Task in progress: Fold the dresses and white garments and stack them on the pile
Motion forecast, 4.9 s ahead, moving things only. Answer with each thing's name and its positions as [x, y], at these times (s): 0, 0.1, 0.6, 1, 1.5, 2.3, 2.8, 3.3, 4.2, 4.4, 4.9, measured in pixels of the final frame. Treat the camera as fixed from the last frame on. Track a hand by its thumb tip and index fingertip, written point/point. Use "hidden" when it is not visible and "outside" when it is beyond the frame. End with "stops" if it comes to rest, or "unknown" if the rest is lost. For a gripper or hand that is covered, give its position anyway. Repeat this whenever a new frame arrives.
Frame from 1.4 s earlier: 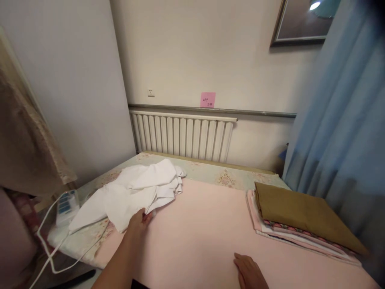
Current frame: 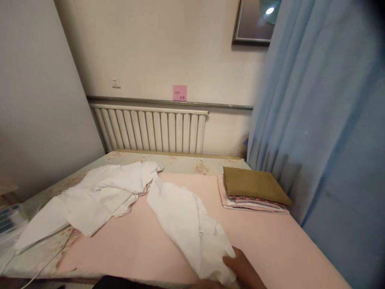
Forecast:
white short-sleeved collared dress: [188, 225] [194, 227] [204, 226] [203, 229] [197, 235] [190, 231] [176, 209] [179, 195] [178, 195] [180, 196] [188, 223]
right hand: [224, 259]/[220, 256] [237, 257]/[231, 254] [246, 250]/[242, 248] [247, 250]/[243, 247] [247, 250]/[243, 247] [237, 237]/[234, 231] [208, 187]/[211, 186] [205, 194]/[204, 187] [194, 204]/[190, 198] [202, 201]/[197, 200] [237, 231]/[231, 228]

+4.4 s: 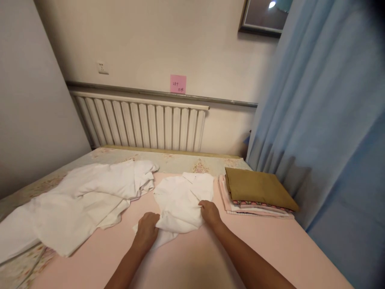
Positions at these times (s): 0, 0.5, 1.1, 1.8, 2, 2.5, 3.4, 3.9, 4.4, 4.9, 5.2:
white short-sleeved collared dress: [180, 203] [191, 236] [196, 240] [197, 244] [198, 244] [198, 244] [196, 242] [199, 244] [204, 242] stops
left hand: [155, 224]/[159, 225] outside [171, 280]/[172, 274] [138, 274]/[141, 270] [135, 280]/[139, 272] [181, 260]/[183, 243] [177, 263]/[173, 244] [151, 265]/[149, 254] [179, 262]/[180, 250] [192, 265]/[194, 256] [189, 264]/[192, 255]
right hand: [205, 208]/[198, 206] [245, 242]/[238, 239] [257, 251]/[251, 250] [263, 267]/[253, 251] [264, 268]/[254, 253] [223, 259]/[218, 243] [224, 265]/[221, 247] stops

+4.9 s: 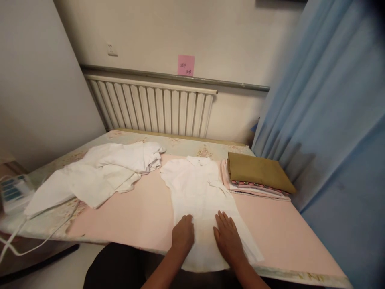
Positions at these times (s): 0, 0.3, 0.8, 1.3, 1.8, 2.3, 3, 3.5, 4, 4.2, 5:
left hand: [190, 224]/[192, 219] [187, 222]/[190, 218] [153, 238]/[157, 233] [158, 229]/[158, 216] [186, 208]/[186, 198] [185, 209]/[184, 198] [180, 214]/[177, 202] [179, 214]/[177, 202] unknown

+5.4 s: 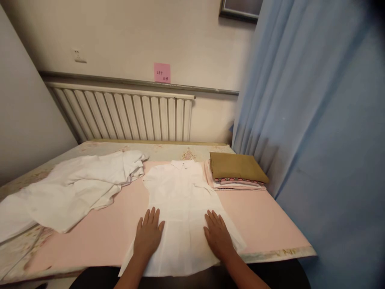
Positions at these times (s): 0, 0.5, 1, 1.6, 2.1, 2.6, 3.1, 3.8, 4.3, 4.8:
left hand: [162, 222]/[158, 210] [162, 222]/[158, 210] [162, 222]/[158, 209] [162, 221]/[158, 209] [162, 221]/[159, 209] [162, 222]/[159, 210] [183, 272]/[186, 244] [180, 249]/[183, 243] [179, 239]/[180, 246] [181, 250]/[185, 243]
right hand: [208, 227]/[205, 215] [228, 223]/[226, 216] [237, 228]/[235, 229] [244, 236]/[238, 232] [246, 237]/[241, 230] [203, 265]/[196, 256] [200, 266]/[192, 257] [195, 264]/[192, 264] [193, 263]/[188, 264] [190, 267]/[186, 268]

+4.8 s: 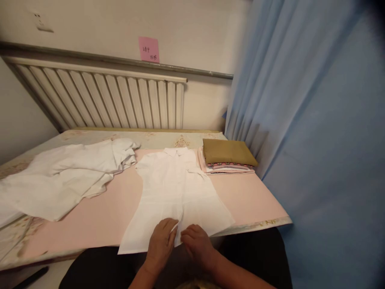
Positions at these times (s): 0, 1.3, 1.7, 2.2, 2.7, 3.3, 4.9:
white short-sleeved collared dress: [176, 197] [176, 197] [176, 197] [176, 197] [176, 198] [175, 198] [170, 192]
left hand: [175, 228]/[179, 222] [179, 222]/[181, 209] [183, 217]/[183, 203] [185, 220]/[183, 204] [181, 227]/[182, 210] [167, 225]/[168, 213] [145, 179]/[146, 181]
right hand: [184, 241]/[180, 242] [192, 230]/[184, 227] [191, 227]/[184, 216] [193, 233]/[186, 223] [189, 212]/[181, 205] [186, 214]/[179, 207] [189, 215]/[177, 208]

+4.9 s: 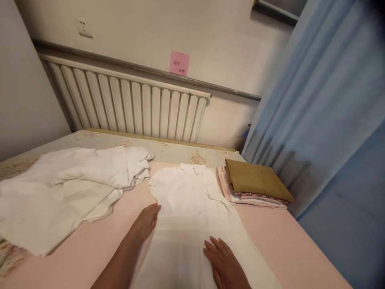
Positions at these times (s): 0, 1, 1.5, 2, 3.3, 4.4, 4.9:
white short-sleeved collared dress: [192, 225] [189, 223] [183, 223] [184, 222] [191, 226] [188, 217] [190, 217]
left hand: [162, 203]/[163, 205] [159, 196]/[159, 192] [154, 196]/[153, 195] [152, 200]/[149, 202] [174, 227]/[171, 208] [180, 234]/[180, 216] [187, 258]/[192, 237]
right hand: [219, 266]/[203, 252] [218, 262]/[202, 250] [198, 260]/[185, 248] [195, 263]/[183, 248] [193, 266]/[183, 250] [171, 183]/[169, 184] unknown

